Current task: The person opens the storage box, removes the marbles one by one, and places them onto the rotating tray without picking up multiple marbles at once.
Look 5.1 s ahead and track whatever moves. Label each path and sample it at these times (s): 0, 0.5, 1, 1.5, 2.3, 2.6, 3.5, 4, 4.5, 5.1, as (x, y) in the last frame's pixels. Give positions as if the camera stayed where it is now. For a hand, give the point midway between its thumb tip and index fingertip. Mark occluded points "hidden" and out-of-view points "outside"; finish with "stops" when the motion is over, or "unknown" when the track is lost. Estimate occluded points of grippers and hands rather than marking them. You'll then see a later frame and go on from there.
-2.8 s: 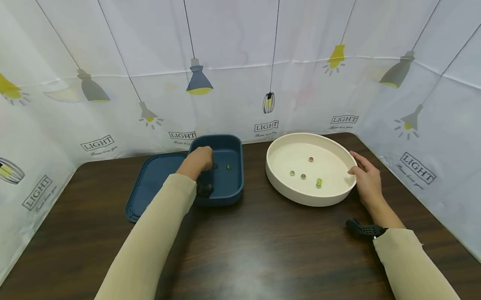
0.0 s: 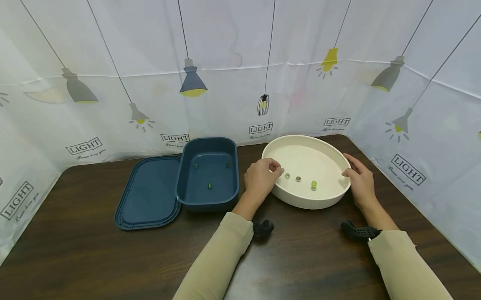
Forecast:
clear grey-green marble: (281, 170) (281, 171) (305, 171) stops
green glass marble: (210, 186) (210, 186) (210, 186) hidden hidden hidden hidden hidden (233, 182) (240, 167)
left hand: (286, 168) (286, 168) (285, 159) (249, 157) (229, 188) (231, 194) (237, 196) (237, 191) (238, 184) (246, 167)

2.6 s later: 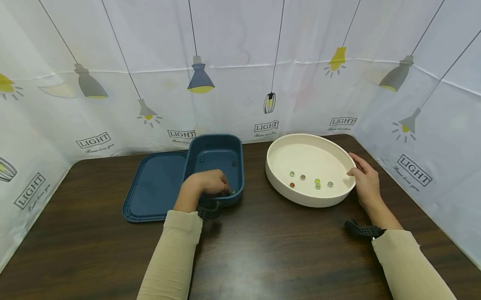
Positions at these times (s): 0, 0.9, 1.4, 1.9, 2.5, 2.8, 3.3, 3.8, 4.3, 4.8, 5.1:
green glass marble: hidden hidden hidden (238, 178) (245, 164) (259, 162) (285, 173) (286, 176) (285, 176) hidden hidden
left hand: (236, 191) (242, 193) (242, 188) (243, 181) (251, 164) (264, 162) (289, 171) (292, 175) (292, 174) (291, 173) (280, 161)

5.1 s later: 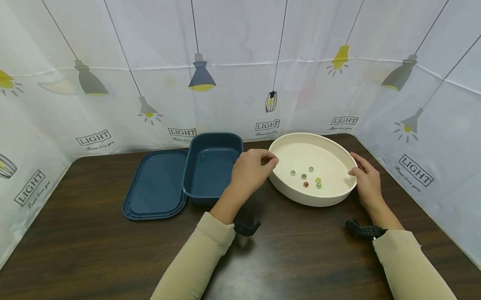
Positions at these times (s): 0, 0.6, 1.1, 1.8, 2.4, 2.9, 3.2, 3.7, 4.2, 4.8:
yellow-green glass marble: hidden hidden hidden hidden hidden (238, 169) (243, 164) (258, 161) (265, 156) (282, 160)
left hand: (282, 160) (238, 173) (229, 187) (239, 194) (237, 191) (243, 170) (250, 166) (263, 162) (272, 156) (288, 159)

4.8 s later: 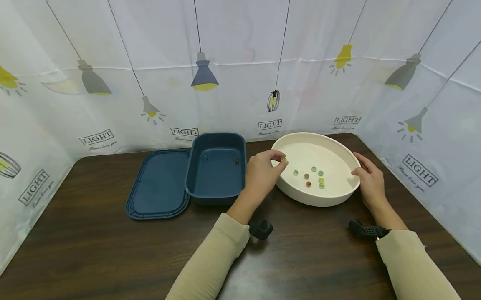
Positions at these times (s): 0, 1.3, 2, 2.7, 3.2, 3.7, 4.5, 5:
yellow-green glass marble: (285, 160) (287, 171) hidden hidden (320, 171) stops
left hand: (291, 159) (294, 170) (295, 168) (262, 149) (245, 150) (242, 153) (245, 160) (242, 162)

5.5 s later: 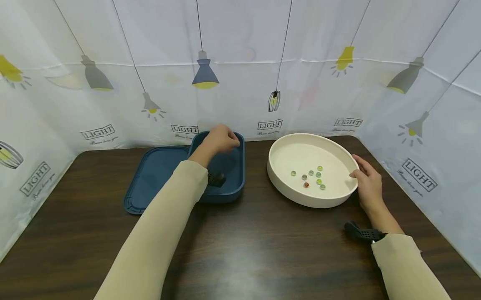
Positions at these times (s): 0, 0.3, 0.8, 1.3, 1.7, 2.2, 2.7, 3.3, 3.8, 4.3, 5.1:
reddish-brown glass marble: (238, 144) (247, 132) (267, 143) (279, 148) (283, 152) (284, 160) (283, 164) (283, 165) (305, 178) stops
left hand: (244, 145) (252, 135) (272, 144) (284, 150) (287, 152) (289, 159) (288, 163) (288, 163) (287, 164) (284, 155) (236, 134)

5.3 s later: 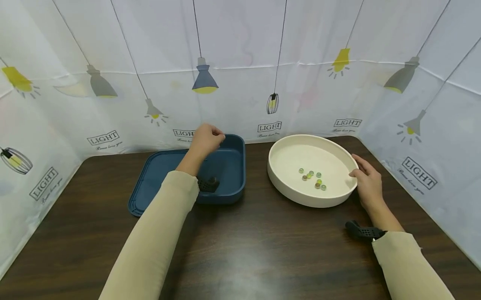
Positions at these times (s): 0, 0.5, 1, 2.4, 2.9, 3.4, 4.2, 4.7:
teal glass marble: hidden hidden hidden (218, 165) (233, 145) (245, 142) (283, 149) (290, 162)
left hand: (231, 137) (224, 143) (221, 151) (226, 164) (238, 149) (252, 145) (288, 151) (294, 163)

